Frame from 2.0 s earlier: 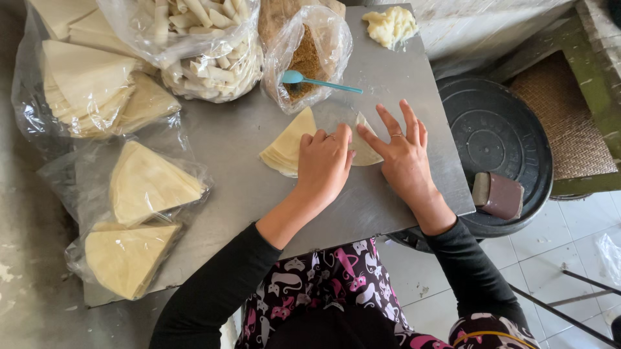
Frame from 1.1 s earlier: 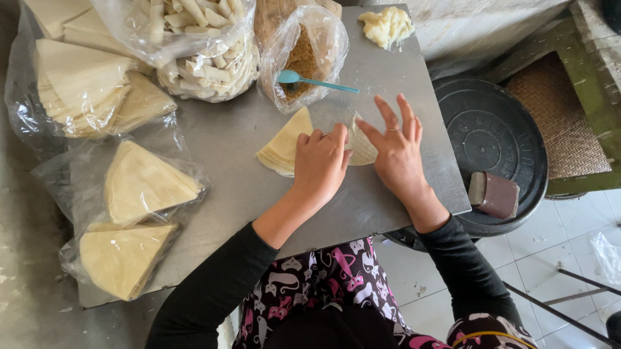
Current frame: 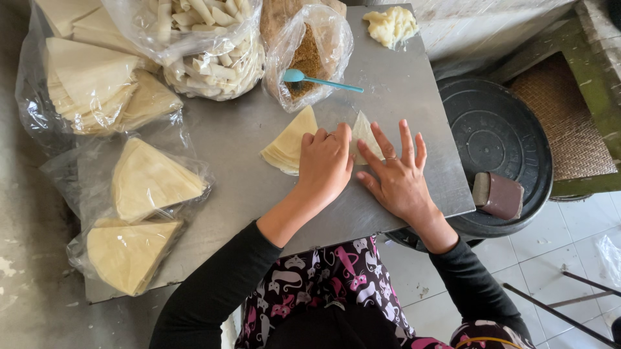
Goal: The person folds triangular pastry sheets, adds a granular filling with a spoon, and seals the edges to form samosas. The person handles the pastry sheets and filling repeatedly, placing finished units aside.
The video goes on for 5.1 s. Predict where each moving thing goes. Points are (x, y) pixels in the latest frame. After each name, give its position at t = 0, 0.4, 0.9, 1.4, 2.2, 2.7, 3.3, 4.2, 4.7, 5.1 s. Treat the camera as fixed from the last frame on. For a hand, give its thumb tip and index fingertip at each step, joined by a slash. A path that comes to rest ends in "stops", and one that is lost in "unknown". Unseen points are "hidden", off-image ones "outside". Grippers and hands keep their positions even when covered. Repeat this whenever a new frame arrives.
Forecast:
blue plastic spoon: (319, 81) (319, 81) (319, 81) (319, 81) (319, 81) (319, 81) (314, 91) (381, 132) (395, 149) (392, 152)
right hand: (357, 176)/(359, 145) (363, 186)/(363, 164) (371, 177)/(380, 153) (389, 146)/(377, 132) (402, 154)/(369, 148) (340, 95)/(336, 72) (338, 99)/(332, 90) (406, 140)/(399, 133) (420, 157)/(418, 148) (421, 162)/(418, 153)

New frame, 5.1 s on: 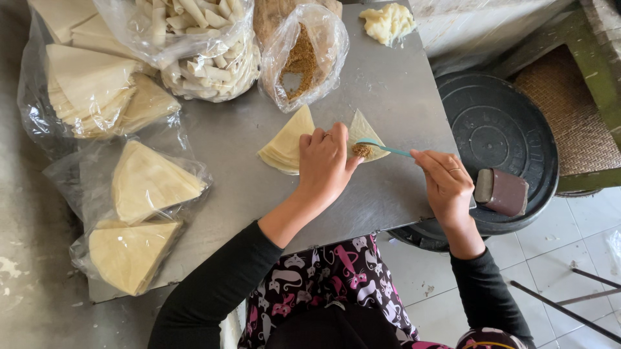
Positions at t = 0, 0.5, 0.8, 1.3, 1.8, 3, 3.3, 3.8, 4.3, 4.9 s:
blue plastic spoon: (392, 150) (319, 84) stops
left hand: (360, 159)/(345, 141) (369, 163)/(343, 137) (358, 143)/(347, 134) (355, 150)/(347, 132) (346, 145)/(344, 130) (341, 153)/(343, 139) (345, 152)/(343, 142) (349, 154)/(340, 151) (361, 161)/(360, 140) (359, 153)/(359, 152)
right hand: (421, 160)/(418, 151) (351, 85)/(348, 71) (372, 120)/(374, 101) (369, 146)/(386, 130) (363, 144)/(378, 127) (359, 145)/(372, 125) (372, 136)/(379, 122) (388, 134)/(391, 131) (378, 152)/(389, 141) (373, 167)/(376, 149)

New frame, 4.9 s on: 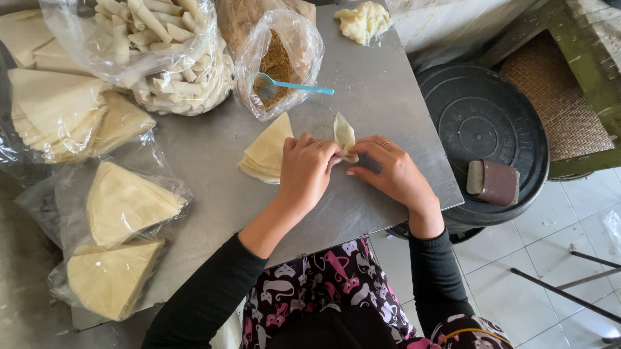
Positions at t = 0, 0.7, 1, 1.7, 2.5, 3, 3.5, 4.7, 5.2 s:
triangular pastry sheet: (344, 141) (341, 140) (342, 137) (338, 133) (335, 131) (339, 96) hidden hidden hidden
left hand: (338, 156)/(337, 156) (330, 148)/(330, 147) (341, 151)/(330, 149) (337, 147)/(331, 145) (333, 139)/(324, 125) (382, 206)/(362, 189) (386, 239)/(353, 218) (328, 151)/(322, 133) (319, 141)/(309, 134)
right hand: (352, 170)/(353, 151) (353, 148)/(355, 141) (354, 152)/(359, 145) (349, 149)/(347, 141) (363, 133)/(340, 106) (330, 95)/(326, 74) (243, 150)/(243, 140) (376, 55)/(367, 31) (378, 58)/(354, 55)

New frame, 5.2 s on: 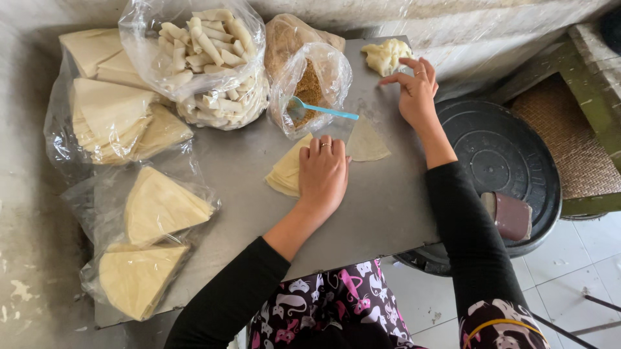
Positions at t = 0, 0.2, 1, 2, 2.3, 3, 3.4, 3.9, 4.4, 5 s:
blue plastic spoon: (321, 110) (321, 110) (321, 110) (321, 110) (321, 110) (320, 111) (322, 118) (310, 115) (327, 109) (319, 100)
right hand: (406, 87)/(384, 83) (403, 96)/(383, 99) (410, 98)/(389, 83) (397, 132)/(371, 116) (385, 137)/(362, 122) (333, 117)/(334, 106) (333, 131)/(331, 114) (329, 119)/(322, 107) (345, 114)/(339, 98) (332, 105)/(328, 95)

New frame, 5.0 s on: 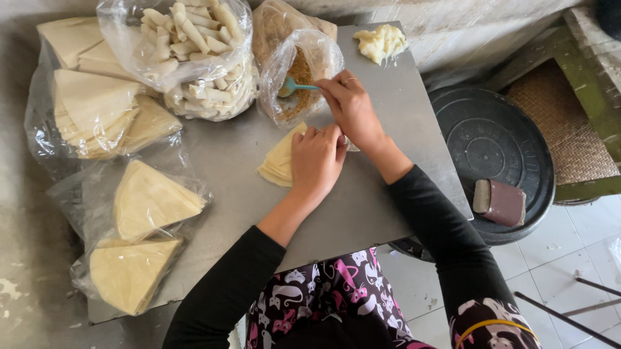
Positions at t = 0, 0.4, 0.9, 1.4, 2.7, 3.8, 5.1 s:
blue plastic spoon: (310, 87) (336, 93) (392, 135) (393, 132) (313, 102) stops
triangular pastry sheet: (352, 146) (352, 146) (352, 146) (352, 146) (370, 122) (360, 121) (360, 99)
left hand: (342, 145)/(339, 142) (346, 146)/(338, 138) (344, 147)/(340, 132) (344, 145)/(341, 128) (353, 131)/(350, 133) (355, 132)/(347, 132) (345, 112)/(340, 102)
right hand: (323, 92)/(319, 82) (352, 97)/(348, 86) (408, 143)/(406, 131) (416, 141)/(410, 132) (366, 130)/(368, 112) (369, 133)/(371, 129) (373, 113)/(362, 84)

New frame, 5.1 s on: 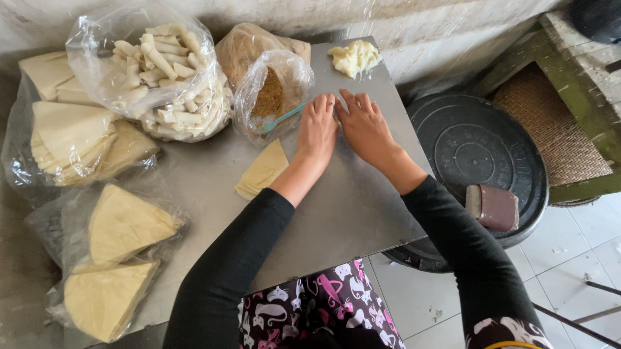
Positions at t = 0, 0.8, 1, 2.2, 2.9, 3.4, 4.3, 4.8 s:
triangular pastry sheet: hidden hidden hidden (309, 139) (338, 179) stops
left hand: (324, 126)/(319, 116) (259, 167)/(249, 165) (272, 177)/(247, 165) (263, 187)/(250, 160) (328, 186)/(313, 175) (332, 181)/(320, 176) (330, 184)/(320, 173) (327, 184)/(320, 173)
right hand: (351, 125)/(338, 99) (346, 100)/(342, 81) (335, 105)/(334, 89) (323, 129)/(316, 124) (379, 82)/(370, 65) (385, 81)/(366, 73) (368, 170)/(344, 161) (371, 165)/(336, 153)

